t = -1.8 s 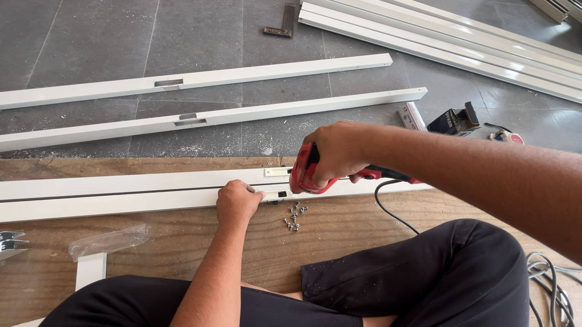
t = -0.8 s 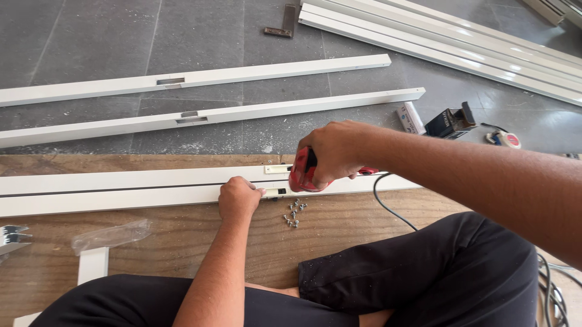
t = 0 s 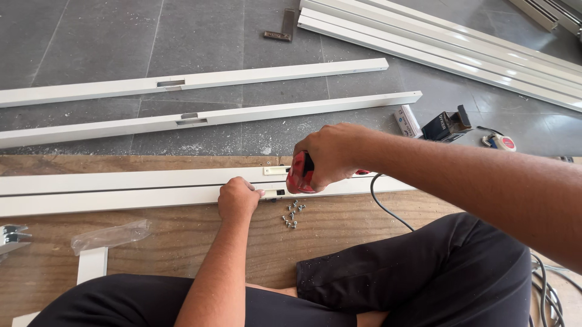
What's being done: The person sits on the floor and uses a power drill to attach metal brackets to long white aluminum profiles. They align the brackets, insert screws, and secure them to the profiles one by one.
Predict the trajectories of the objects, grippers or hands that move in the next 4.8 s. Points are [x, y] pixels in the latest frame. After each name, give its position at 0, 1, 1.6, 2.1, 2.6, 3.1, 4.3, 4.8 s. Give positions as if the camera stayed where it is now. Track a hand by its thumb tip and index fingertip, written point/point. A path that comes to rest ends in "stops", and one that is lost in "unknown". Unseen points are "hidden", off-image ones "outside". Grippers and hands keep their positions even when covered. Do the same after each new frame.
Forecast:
red and black power drill: [303, 174] [303, 172] [303, 173] [314, 175] [326, 173] [361, 194] [374, 184] [361, 179]
cream latch bracket: [274, 193] [273, 192] [275, 193] [279, 192] [283, 191] [287, 190] [287, 190] hidden
left hand: [264, 193]/[251, 191] [263, 192]/[251, 191] [264, 193]/[251, 191] [287, 193]/[283, 189] [293, 196]/[286, 190] [281, 201]/[278, 198] [272, 185]/[277, 188] [274, 180]/[281, 183]
right hand: [323, 193]/[302, 167] [322, 189]/[305, 169] [327, 187]/[305, 164] [316, 188]/[310, 168] [326, 183]/[317, 161] [357, 203]/[349, 181] [380, 202]/[359, 170] [370, 198]/[352, 168]

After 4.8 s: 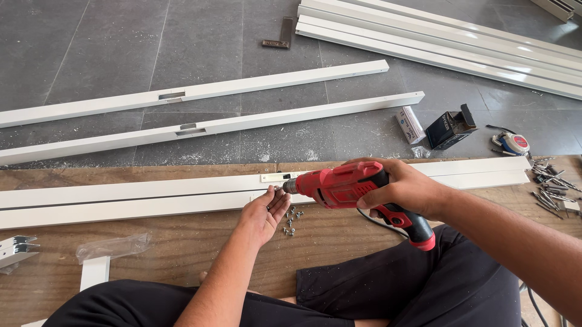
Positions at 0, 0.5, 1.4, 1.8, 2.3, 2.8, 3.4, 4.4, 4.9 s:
red and black power drill: [350, 187] [357, 190] [346, 187] [341, 187] [335, 186] [323, 186] [294, 186] stops
left hand: [271, 189]/[278, 191] [281, 191]/[286, 192] [287, 207]/[289, 199] [288, 205]/[289, 200] [288, 204]/[289, 200] [288, 204]/[288, 200] [289, 204]/[284, 202] [277, 196]/[273, 191] [256, 203]/[250, 202]
right hand: [358, 206]/[342, 175] [365, 210]/[348, 173] [352, 204]/[340, 170] [347, 205]/[333, 172] [346, 204]/[330, 171] [330, 201]/[321, 172] [313, 203]/[301, 177] [319, 205]/[301, 175] [319, 203]/[303, 173]

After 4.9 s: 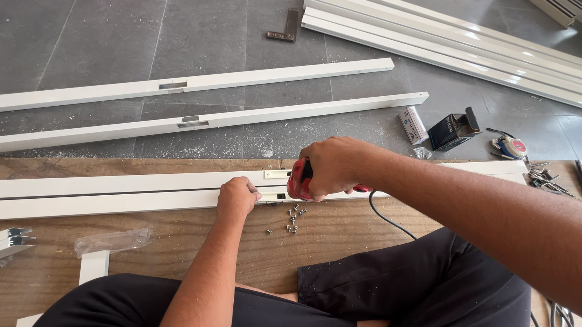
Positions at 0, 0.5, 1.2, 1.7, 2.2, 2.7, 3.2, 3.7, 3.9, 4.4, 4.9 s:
red and black power drill: [300, 181] [302, 180] [325, 174] [312, 175] [314, 176] [281, 174] [340, 191] [340, 205] [340, 205] [339, 205] [344, 197]
long white aluminum profile: [205, 200] [205, 200] [205, 200] [205, 200] [205, 200] [205, 200] [205, 200] [205, 200] [205, 200] [205, 200] [205, 184]
small silver screw: [268, 231] [268, 231] [268, 231] [268, 231] [268, 231] [268, 231] [264, 213] [259, 195] [258, 195] [258, 198] [266, 166]
left hand: [259, 196]/[254, 195] [259, 196]/[252, 194] [258, 198]/[251, 196] [258, 198]/[252, 197] [258, 199]/[252, 199] [257, 201]/[244, 194] [274, 234]/[271, 226] [255, 201]/[257, 197] [251, 196]/[256, 195] [250, 196]/[257, 196] [254, 206]/[249, 187]
right hand: [328, 199]/[311, 168] [330, 199]/[311, 170] [326, 192]/[320, 165] [313, 190]/[309, 166] [320, 186]/[320, 172] [287, 185]/[279, 171] [343, 199]/[336, 184] [351, 215]/[344, 208] [350, 214]/[344, 207] [353, 213]/[344, 207] [361, 199]/[344, 201]

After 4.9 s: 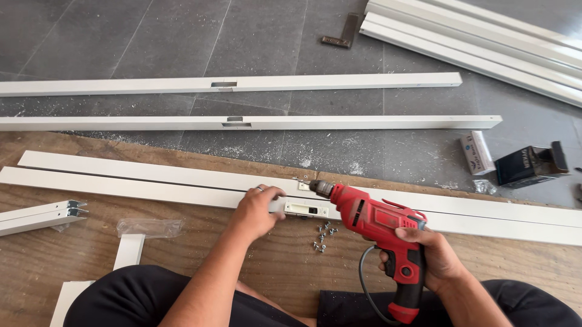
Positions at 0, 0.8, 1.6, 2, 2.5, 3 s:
red and black power drill: [382, 223] [382, 213] [377, 205] [355, 197] [343, 197] [345, 193]
small silver screw: [297, 180] [304, 165] [293, 205] [279, 209] [272, 211] [288, 200]
left hand: [285, 214]/[282, 193] [286, 212]/[283, 207] [289, 211]/[286, 207] [289, 209]/[288, 206] [290, 208]/[287, 207] [292, 207]/[289, 198]
right hand: [401, 230]/[381, 226] [399, 220]/[378, 215] [384, 218]/[384, 199] [355, 213]/[360, 191] [339, 214]/[342, 184] [345, 209]/[348, 182]

